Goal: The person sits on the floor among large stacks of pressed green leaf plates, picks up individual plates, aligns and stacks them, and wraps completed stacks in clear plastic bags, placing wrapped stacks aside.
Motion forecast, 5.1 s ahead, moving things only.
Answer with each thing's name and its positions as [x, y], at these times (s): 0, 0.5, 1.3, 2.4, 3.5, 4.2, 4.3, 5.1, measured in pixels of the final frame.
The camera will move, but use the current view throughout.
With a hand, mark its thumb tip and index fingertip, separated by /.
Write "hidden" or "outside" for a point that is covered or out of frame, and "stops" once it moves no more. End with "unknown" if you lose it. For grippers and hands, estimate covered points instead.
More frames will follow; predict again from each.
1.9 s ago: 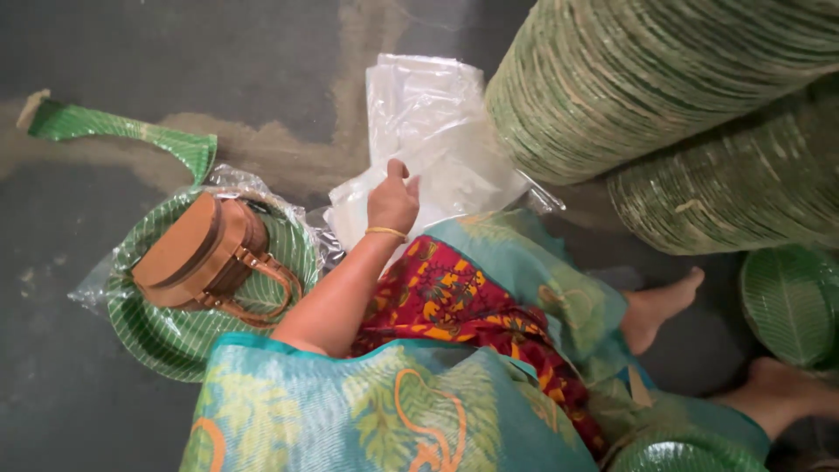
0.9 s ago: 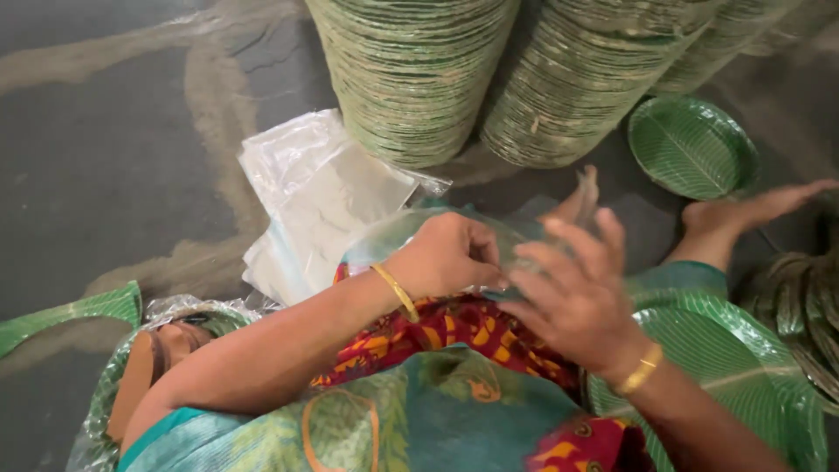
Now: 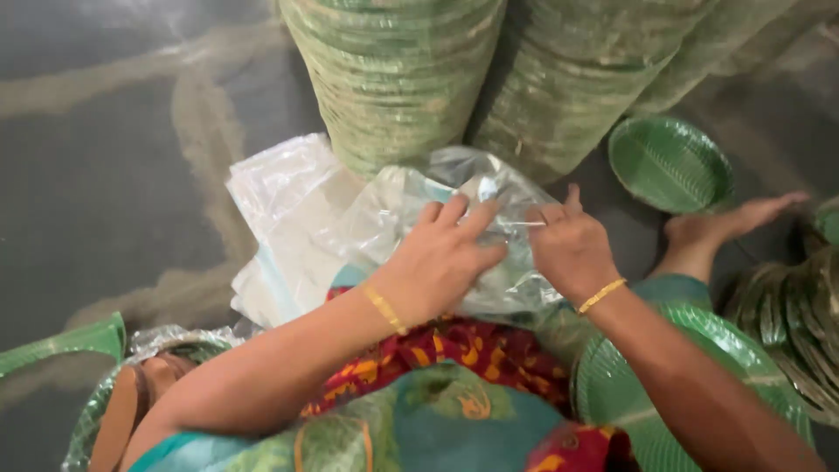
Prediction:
clear plastic bag: [452, 229] [592, 246] [588, 337] outside hidden hidden hidden hidden
stack of green leaf plates: [682, 400] [682, 400] [640, 335] outside hidden hidden hidden hidden
stack of green leaf plates: hidden hidden hidden hidden outside outside outside [578, 323]
left hand: [472, 254]/[490, 243] [504, 208]/[495, 212] [460, 328]/[482, 320] [527, 209]/[532, 192] [470, 331]/[485, 337] [468, 335]/[482, 336] [468, 322]/[479, 311] [548, 346]/[565, 290]
right hand: [536, 228]/[533, 221] [701, 281]/[706, 289] outside/[648, 466] outside [519, 121]/[519, 97] outside [475, 119]/[465, 110] [578, 356]/[561, 337]

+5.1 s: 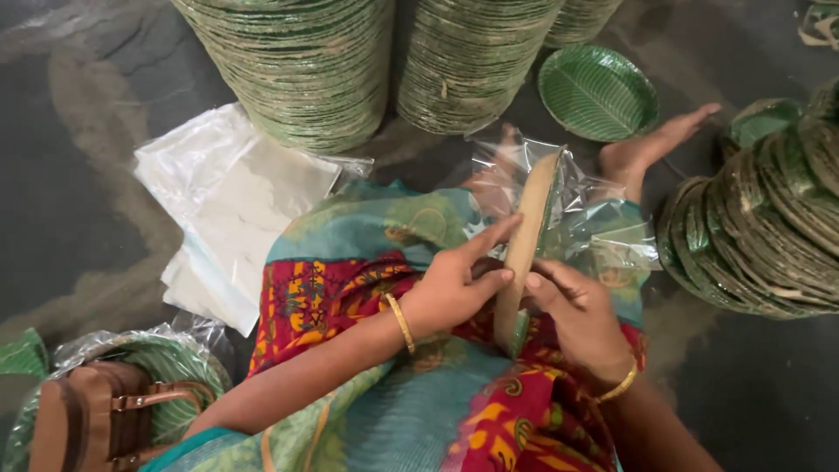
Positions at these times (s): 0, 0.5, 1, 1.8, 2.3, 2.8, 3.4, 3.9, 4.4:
stack of green leaf plates: [531, 249] [518, 266] [497, 257] [436, 256] [447, 278] [466, 272] [477, 273] [484, 285] [475, 271]
green leaf plate: hidden hidden [294, 90] [440, 245] [448, 272] [466, 270] hidden hidden hidden
green leaf plate: [598, 92] [598, 92] [598, 92] [598, 92] [597, 112] [573, 173] [474, 266] [476, 277] [465, 264]
left hand: [505, 276]/[515, 218] [517, 286]/[504, 225] [202, 194]/[172, 160] [359, 273]/[360, 222] [371, 290]/[368, 251] [395, 280]/[387, 238] [426, 287]/[422, 245] [430, 294]/[428, 253] [425, 271]/[417, 230]
right hand: [536, 281]/[518, 266] [505, 290]/[500, 266] [558, 326]/[551, 322] outside [571, 188]/[574, 179] [547, 235]/[542, 224] outside/[519, 1] outside [530, 117]/[505, 83]

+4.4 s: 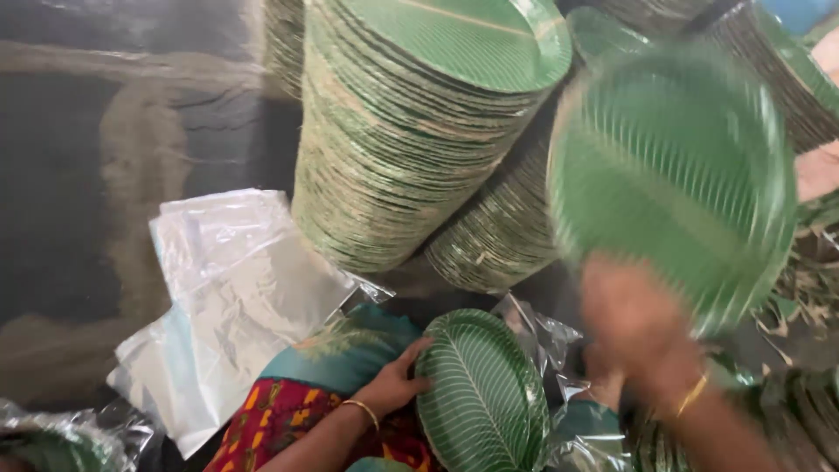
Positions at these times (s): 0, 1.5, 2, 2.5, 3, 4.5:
clear plastic bag: [551, 354] hidden hidden [568, 347] [509, 337] [557, 400]
stack of green leaf plates: [480, 399] [492, 371] [536, 378] outside outside outside
green leaf plate: [671, 186] [485, 367] hidden hidden hidden hidden
green leaf plate: [452, 24] [549, 266] [530, 365] hidden hidden hidden
left hand: [430, 383]/[430, 339] [440, 347]/[438, 314] [457, 358]/[448, 314] [480, 343]/[470, 331] [379, 297]/[375, 280] [510, 403]/[504, 395]
right hand: [598, 301]/[588, 272] [514, 376]/[511, 365] [497, 437]/[498, 389] outside/[568, 463] outside/[564, 462] [523, 413]/[525, 394]

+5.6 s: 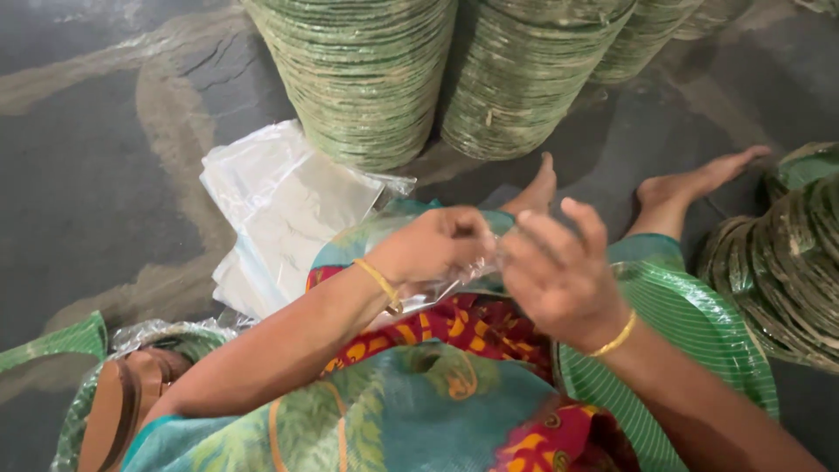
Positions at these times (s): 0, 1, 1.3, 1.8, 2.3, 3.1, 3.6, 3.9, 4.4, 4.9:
clear plastic bag: [452, 262] [589, 198] [623, 277] [546, 279] [554, 301] outside outside hidden hidden hidden
stack of green leaf plates: [669, 367] [669, 367] [668, 399] [556, 275] [591, 305] outside outside hidden hidden hidden
left hand: [491, 251]/[487, 250] [484, 209]/[505, 172] [537, 342]/[582, 342] [447, 303]/[476, 286] [514, 242]/[531, 239] [532, 205]/[529, 209] [513, 236]/[509, 238] [493, 291]/[486, 304] [469, 307]/[484, 317] [459, 297]/[471, 288]
right hand: [505, 273]/[514, 267] [646, 253]/[691, 203] [726, 302]/[717, 311] [626, 445]/[636, 412] [565, 367]/[594, 293] outside outside outside outside [487, 24]/outside

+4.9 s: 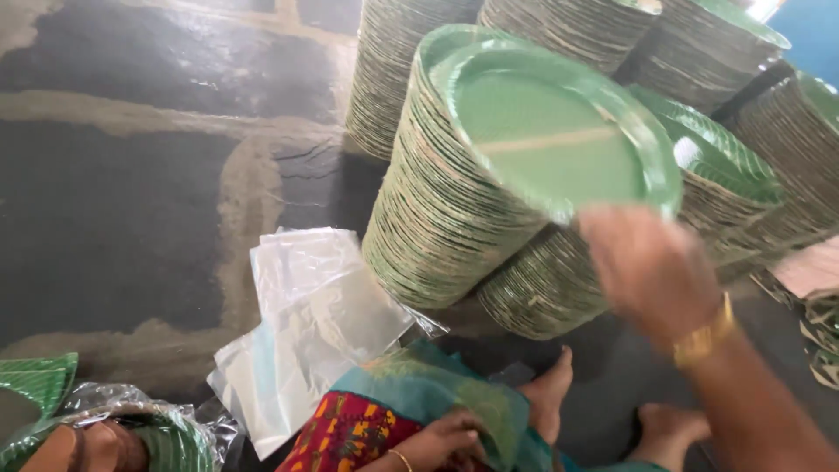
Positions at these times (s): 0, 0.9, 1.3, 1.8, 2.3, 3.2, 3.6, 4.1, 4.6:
stack of green leaf plates: [561, 134] [570, 437] [580, 434] [536, 437] [544, 437] [516, 430] [536, 437] [526, 436] [487, 441]
green leaf plate: hidden hidden hidden [429, 262] [444, 301] [511, 394] [536, 389] [524, 380] hidden
bunch of green leaf plates: outside outside outside outside outside [617, 451] [648, 470] [635, 468] [537, 454]
left hand: [473, 438]/[484, 432] [560, 454]/[580, 403] [577, 452]/[579, 397] [358, 291]/[346, 296] [391, 330]/[379, 297] [504, 436]/[514, 382] [521, 430]/[526, 395] [517, 435]/[516, 391] [435, 414]/[446, 374]
right hand: [597, 241]/[591, 222] [574, 466]/[557, 446] [554, 450]/[557, 434] outside outside [516, 466]/[514, 465] [520, 459]/[505, 452] [528, 455]/[511, 446] outside

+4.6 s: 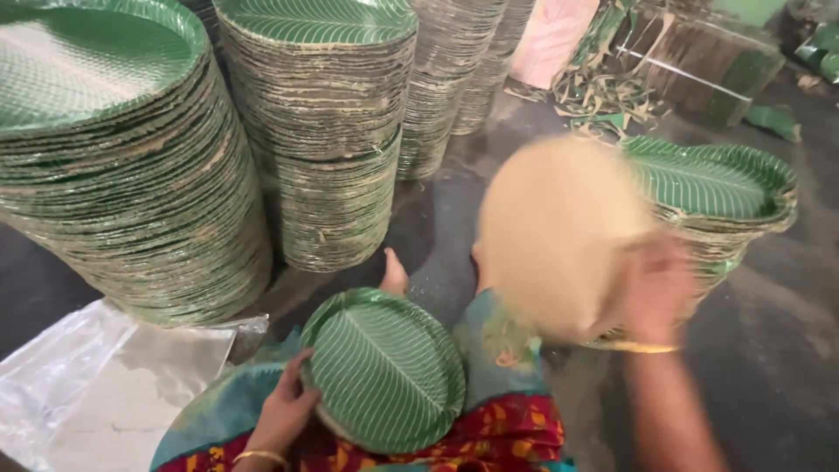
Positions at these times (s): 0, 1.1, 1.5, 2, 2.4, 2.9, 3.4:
stack of green leaf plates: [383, 371] [406, 367] [402, 373] [409, 375] [406, 366] [400, 359] [405, 348]
green leaf plate: [566, 239] [574, 155] hidden hidden hidden hidden hidden
green leaf plate: [317, 16] [244, 18] [278, 17] [292, 90] [388, 366] [376, 360] [385, 349]
green leaf plate: [85, 59] [85, 59] [85, 59] [85, 59] [85, 59] [108, 60] [363, 238]
left hand: [317, 391]/[307, 351] [346, 414]/[339, 369] [345, 420]/[337, 374] [347, 406]/[339, 362] [343, 378]/[339, 354] [354, 384]/[330, 346] [339, 353]/[339, 331]
right hand: [639, 255]/[660, 240] [330, 58]/[332, 48] [346, 48]/[343, 45] [382, 205]/[351, 181] [326, 292]/[315, 283] [136, 99]/[134, 92] [376, 355]/[367, 340]

